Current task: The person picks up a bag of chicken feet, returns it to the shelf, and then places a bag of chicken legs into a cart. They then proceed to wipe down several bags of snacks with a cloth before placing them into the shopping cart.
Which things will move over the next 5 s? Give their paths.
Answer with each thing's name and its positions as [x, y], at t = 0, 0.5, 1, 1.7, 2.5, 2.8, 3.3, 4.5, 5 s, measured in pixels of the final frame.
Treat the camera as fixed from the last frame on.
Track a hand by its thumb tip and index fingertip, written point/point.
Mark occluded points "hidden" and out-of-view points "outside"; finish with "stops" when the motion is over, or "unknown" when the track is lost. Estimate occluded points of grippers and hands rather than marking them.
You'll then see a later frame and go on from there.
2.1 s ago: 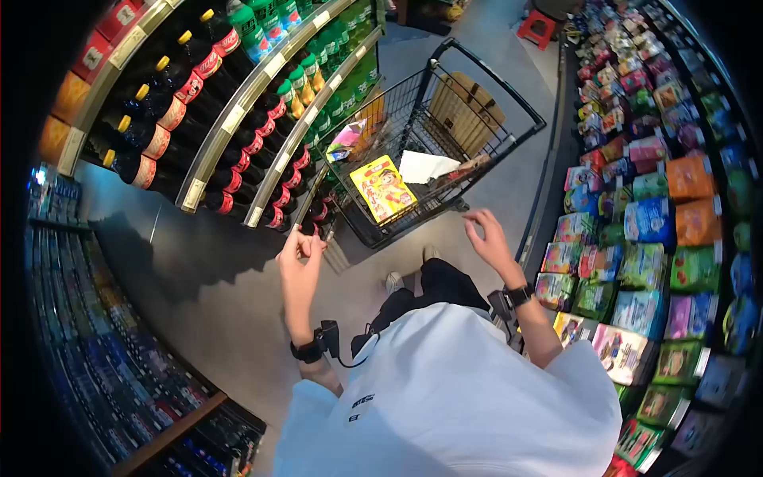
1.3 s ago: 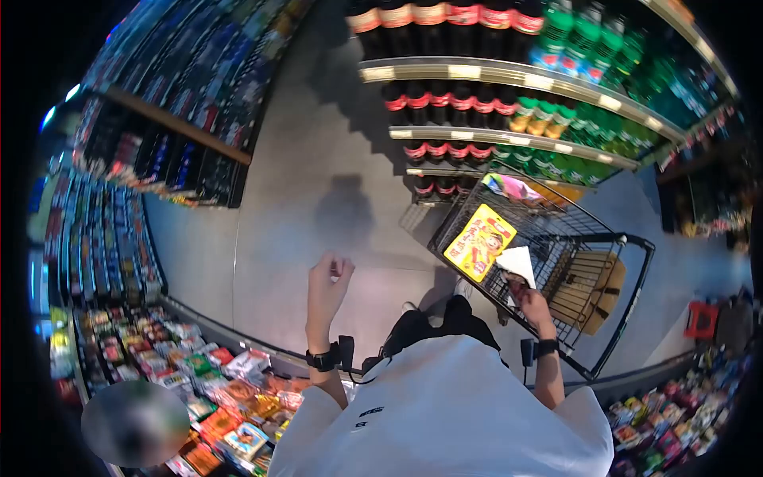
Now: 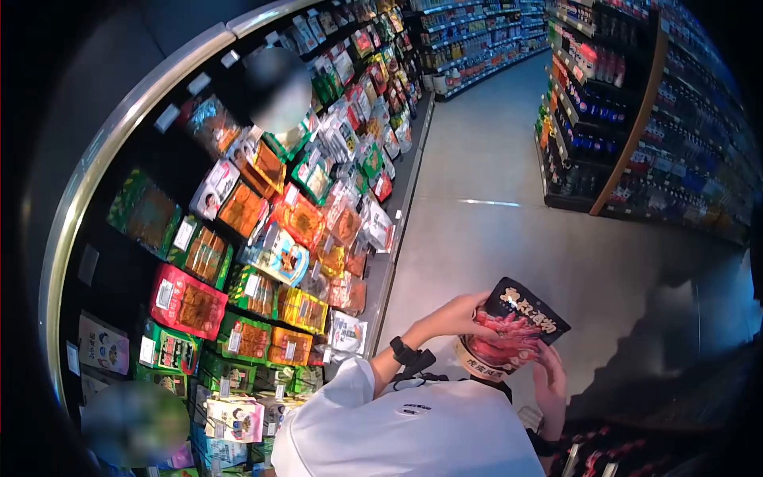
black and red chicken feet bag: [509, 330] [546, 210] [502, 119] [490, 69] [465, 42] [456, 40] [437, 34] [413, 36] [413, 37]
left hand: [496, 336]/[504, 298] [535, 212]/[532, 203] [488, 109]/[482, 119] [481, 63]/[481, 65] [459, 37]/[460, 36] [451, 35]/[452, 35] [434, 32]/[432, 32] [410, 34]/[408, 35] [409, 34]/[408, 36]
right hand: [537, 365]/[540, 344] [564, 233]/[562, 226] [522, 132]/[524, 141] [503, 77]/[506, 83] [474, 47]/[474, 47] [465, 44]/[464, 44] [460, 33]/[460, 34] [440, 26]/[440, 27] [440, 27]/[440, 28]

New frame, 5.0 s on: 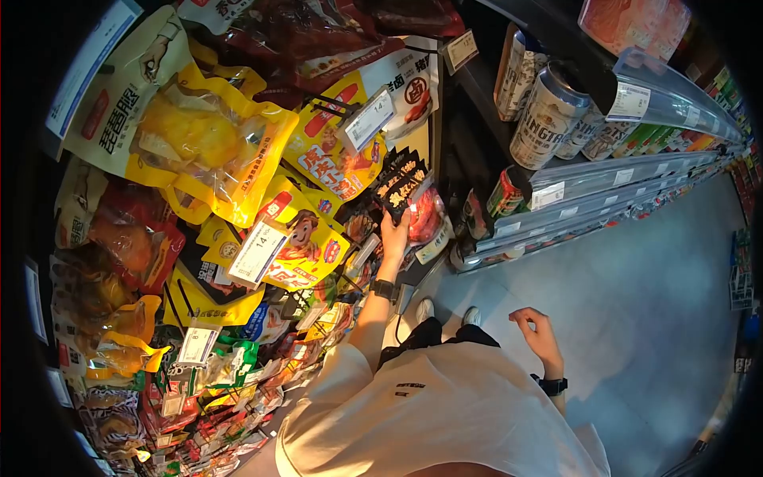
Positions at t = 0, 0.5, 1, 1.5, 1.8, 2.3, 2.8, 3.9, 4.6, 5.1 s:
black and red chicken feet bag: [422, 215] [412, 202] [412, 202] hidden hidden hidden hidden hidden hidden hidden
left hand: [407, 210]/[404, 205] [416, 250]/[413, 244] [376, 385]/[375, 377] outside outside outside outside outside outside outside
right hand: [519, 316]/[513, 316] [537, 319]/[532, 321] [461, 360]/[461, 358] outside outside outside outside outside outside outside

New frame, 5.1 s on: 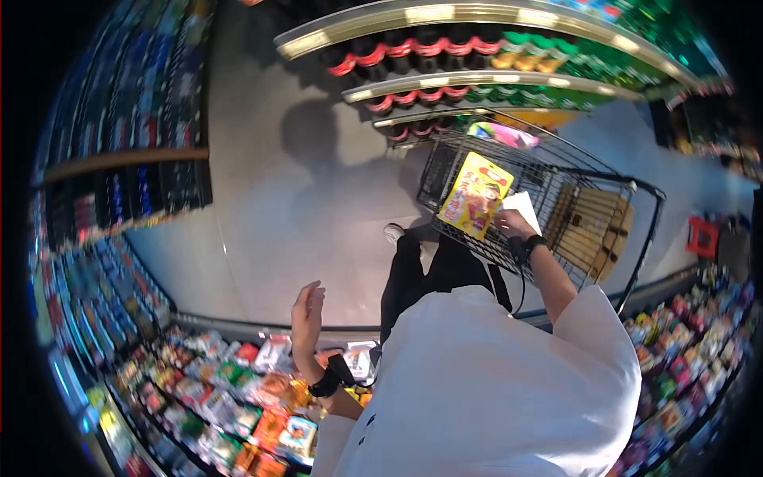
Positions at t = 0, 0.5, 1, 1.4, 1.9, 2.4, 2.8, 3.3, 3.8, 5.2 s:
yellow chicken leg snack bag: [476, 194] [479, 187] [442, 204] [284, 320] [206, 351] [164, 335] [145, 336] [132, 324] [124, 330] [121, 359]
left hand: [317, 296]/[318, 284] [329, 338]/[326, 330] [299, 356]/[301, 346] [284, 387]/[284, 379] [214, 374]/[210, 365] [164, 354]/[164, 351] [146, 351]/[146, 346] [132, 334]/[133, 332] [125, 336]/[126, 335] [121, 361]/[122, 362]
right hand: [496, 213]/[495, 216] [498, 199]/[495, 196] [465, 214]/[469, 189] [286, 328]/[294, 324] [200, 340]/[205, 338] [164, 328]/[165, 324] [144, 332]/[143, 330] [131, 319]/[131, 318] [122, 318]/[122, 318] [114, 322]/[115, 322]

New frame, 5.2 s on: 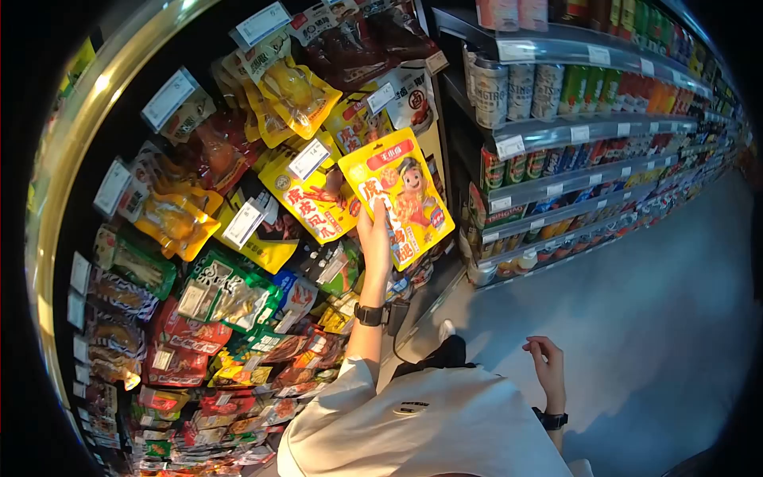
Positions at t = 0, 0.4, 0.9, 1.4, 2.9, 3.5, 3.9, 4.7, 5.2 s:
yellow chicken leg snack bag: [398, 198] [382, 139] [386, 138] [374, 135] hidden hidden hidden hidden hidden
left hand: [380, 201]/[382, 192] [370, 148]/[376, 144] [376, 151]/[381, 152] [368, 154]/[365, 159] outside outside outside unknown
right hand: [535, 342]/[530, 341] [511, 273]/[507, 275] [498, 249]/[494, 251] [499, 245]/[494, 247] outside outside outside outside outside

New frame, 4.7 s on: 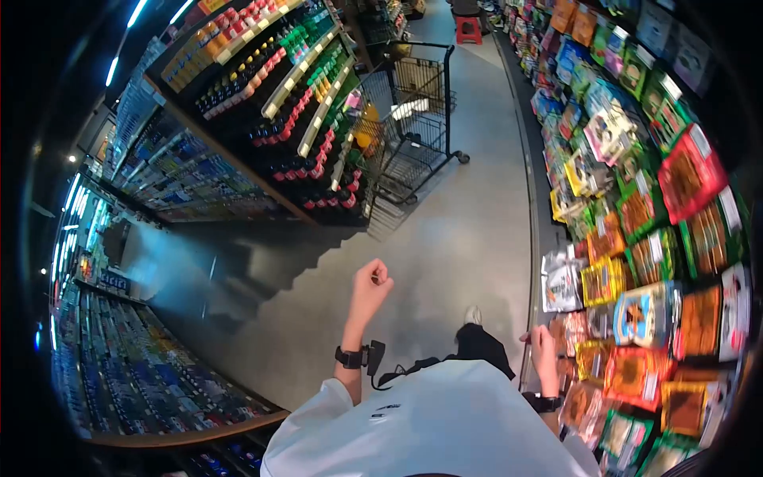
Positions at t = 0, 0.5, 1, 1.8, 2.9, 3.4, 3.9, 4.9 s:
purple and pink plum jelly bag: [354, 101] [354, 101] [354, 101] [351, 102] [433, 158] [386, 300] [333, 427] outside
left hand: [387, 280]/[381, 280] [345, 164]/[338, 163] [322, 109]/[318, 109] [343, 112]/[342, 108] [455, 162]/[458, 167] [398, 328]/[405, 323] [335, 464]/[345, 444] outside
right hand: [534, 328]/[531, 337] [473, 155]/[478, 159] [400, 85]/[402, 88] [359, 98]/[360, 99] [406, 152]/[404, 157] [372, 290]/[372, 299] [318, 412]/[322, 412] outside

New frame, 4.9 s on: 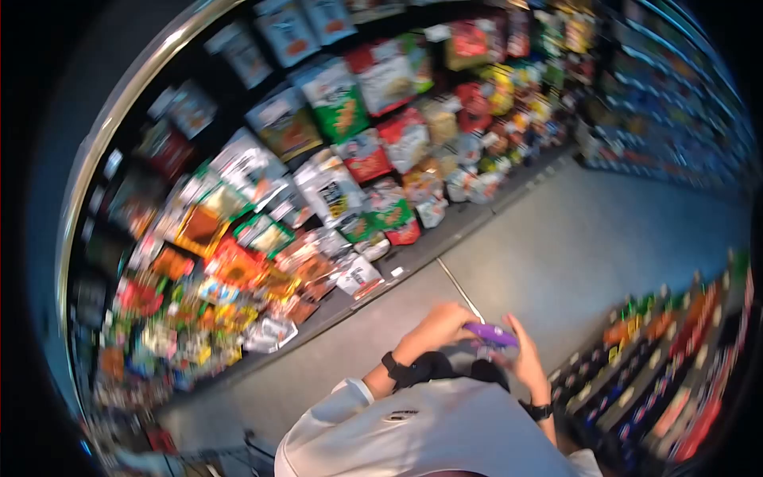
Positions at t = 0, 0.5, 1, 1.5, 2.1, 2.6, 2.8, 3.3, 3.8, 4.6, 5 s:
purple and pink plum jelly bag: [490, 337] [396, 378] outside [211, 465] [158, 429] [133, 419] [127, 415] [113, 379] [94, 355] [90, 351] [89, 349]
left hand: [478, 338]/[477, 331] [384, 389]/[359, 370] [293, 474]/[292, 471] [245, 473]/[245, 470] [175, 434]/[176, 433] [148, 424]/[141, 414] [142, 415]/[142, 410] [127, 381]/[130, 379] [108, 351]/[111, 350] stops
right hand: [490, 357]/[509, 317] [428, 364]/[433, 360] [307, 461]/[304, 453] [245, 456]/[241, 450] [189, 426]/[191, 421] [156, 417]/[156, 411] [152, 412]/[153, 408] [139, 383]/[135, 375] [136, 360]/[137, 358] [131, 357]/[131, 355] [124, 351]/[122, 345]

